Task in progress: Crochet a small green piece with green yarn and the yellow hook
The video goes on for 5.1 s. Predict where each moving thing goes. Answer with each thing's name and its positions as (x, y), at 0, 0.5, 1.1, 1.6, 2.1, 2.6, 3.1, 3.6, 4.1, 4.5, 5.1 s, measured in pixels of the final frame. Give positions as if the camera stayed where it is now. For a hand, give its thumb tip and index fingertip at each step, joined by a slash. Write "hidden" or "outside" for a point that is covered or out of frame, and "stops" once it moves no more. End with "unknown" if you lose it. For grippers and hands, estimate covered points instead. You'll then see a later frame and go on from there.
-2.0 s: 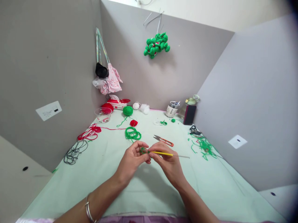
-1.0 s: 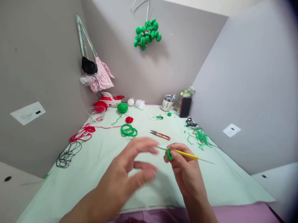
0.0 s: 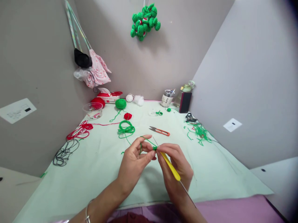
yellow crochet hook: (170, 166) (173, 157) (173, 158) (175, 155) (175, 156) (177, 148) (179, 152) (177, 154) (181, 149) (187, 164) (170, 189)
small green crochet piece: (155, 149) (153, 150) (153, 151) (153, 153) (152, 154) (153, 156) stops
left hand: (158, 149)/(152, 137) (155, 148)/(152, 140) (155, 146)/(154, 140) (158, 152)/(153, 138) (154, 151)/(151, 138) (154, 151)/(152, 138) (154, 151)/(150, 137) (155, 153)/(151, 137) (154, 152)/(151, 138) (154, 153)/(151, 140) (156, 156)/(150, 140)
right hand: (158, 153)/(156, 150) (154, 149)/(156, 149) (155, 151)/(157, 152) (157, 151)/(158, 151) (159, 152)/(154, 151) (170, 146)/(162, 149) (165, 151)/(159, 153) (163, 151)/(156, 150) (172, 148)/(165, 154) (168, 158)/(160, 161) (157, 167)/(149, 161)

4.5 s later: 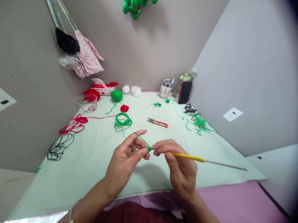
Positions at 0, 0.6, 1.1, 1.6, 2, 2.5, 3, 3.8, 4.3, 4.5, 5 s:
yellow crochet hook: (186, 157) (167, 183) (176, 154) (175, 149) (177, 142) (181, 169) (169, 177) (179, 147) (184, 146) (174, 148) (182, 149)
right hand: (165, 151)/(156, 155) (154, 160)/(144, 155) (159, 147)/(151, 148) (160, 144)/(154, 146) (167, 141)/(159, 146) (161, 157)/(151, 158) (156, 154)/(146, 153) (164, 145)/(156, 148) (164, 145)/(156, 145) (159, 144)/(152, 145) (165, 147)/(156, 149)

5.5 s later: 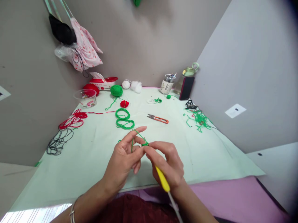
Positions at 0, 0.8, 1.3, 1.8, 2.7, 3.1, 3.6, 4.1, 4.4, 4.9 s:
yellow crochet hook: (162, 177) (183, 141) (177, 138) (172, 165) (178, 141) (181, 140) (176, 168) (179, 170) (185, 152) (179, 174)
left hand: (150, 144)/(147, 128) (148, 141)/(148, 130) (150, 144)/(149, 132) (150, 144)/(149, 132) (151, 145)/(151, 135) (149, 145)/(150, 135) (151, 147)/(147, 132) (152, 145)/(149, 130) (150, 143)/(149, 131) (146, 141)/(146, 134)
right hand: (153, 153)/(143, 151) (162, 140)/(155, 141) (166, 138)/(157, 142) (155, 149)/(147, 146) (161, 138)/(154, 141) (167, 139)/(157, 143) (157, 154)/(148, 152) (158, 153)/(151, 149) (167, 145)/(159, 146) (158, 154)/(149, 150)

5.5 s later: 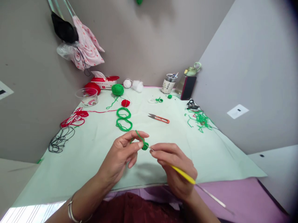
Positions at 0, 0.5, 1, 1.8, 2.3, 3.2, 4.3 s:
yellow crochet hook: (183, 174) (173, 181) (173, 146) (180, 161) (167, 188) (181, 140) (189, 153)
left hand: (147, 141)/(147, 137) (145, 141)/(148, 140) (148, 143)/(148, 138) (148, 142)/(151, 135) (144, 141)/(148, 138) (153, 145)/(148, 125) (151, 144)/(150, 129)
right hand: (159, 158)/(149, 156) (155, 161)/(144, 157) (163, 146)/(156, 144) (163, 155)/(155, 153) (154, 167)/(143, 162) (170, 139)/(163, 143) (166, 147)/(157, 146)

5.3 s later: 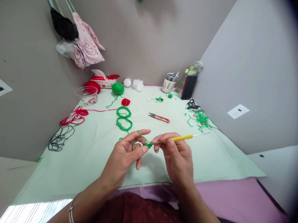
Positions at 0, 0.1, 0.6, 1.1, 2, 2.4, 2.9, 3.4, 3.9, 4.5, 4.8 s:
yellow crochet hook: (179, 138) (181, 139) (178, 183) (164, 175) (181, 149) (176, 137) (158, 170) (183, 150) (176, 137) (177, 137) (182, 157)
small green crochet piece: (149, 146) (148, 146) (146, 144) (150, 144) (147, 143) (151, 150) (145, 142) (144, 141) (144, 142) (145, 144) (142, 145)
left hand: (151, 144)/(151, 132) (151, 145)/(151, 133) (149, 143)/(148, 131) (153, 143)/(151, 130) (152, 143)/(151, 128) (155, 147)/(155, 131) (150, 138)/(149, 129) (149, 139)/(150, 128) (147, 140)/(147, 130) (148, 143)/(148, 131) (147, 143)/(147, 132)
right hand: (168, 138)/(159, 141) (168, 139)/(159, 142) (155, 157)/(147, 152) (155, 152)/(146, 148) (163, 144)/(155, 145) (167, 137)/(160, 142) (151, 150)/(144, 143) (159, 142)/(152, 140) (163, 135)/(156, 137) (165, 136)/(156, 140) (159, 149)/(150, 147)

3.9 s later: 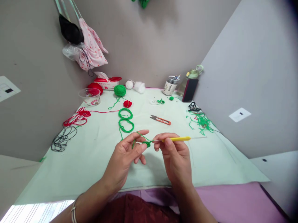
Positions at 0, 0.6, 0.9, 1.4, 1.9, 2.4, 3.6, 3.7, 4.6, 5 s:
yellow crochet hook: (179, 139) (180, 139) (185, 159) (187, 146) (186, 151) (181, 139) (179, 155) (163, 171) (186, 151) (188, 154)
right hand: (165, 137)/(159, 139) (168, 138)/(159, 142) (162, 151)/(153, 149) (167, 144)/(159, 145) (162, 144)/(156, 142) (169, 138)/(161, 141) (157, 147)/(149, 144) (154, 150)/(147, 146) (166, 146)/(157, 145) (164, 147)/(156, 145)

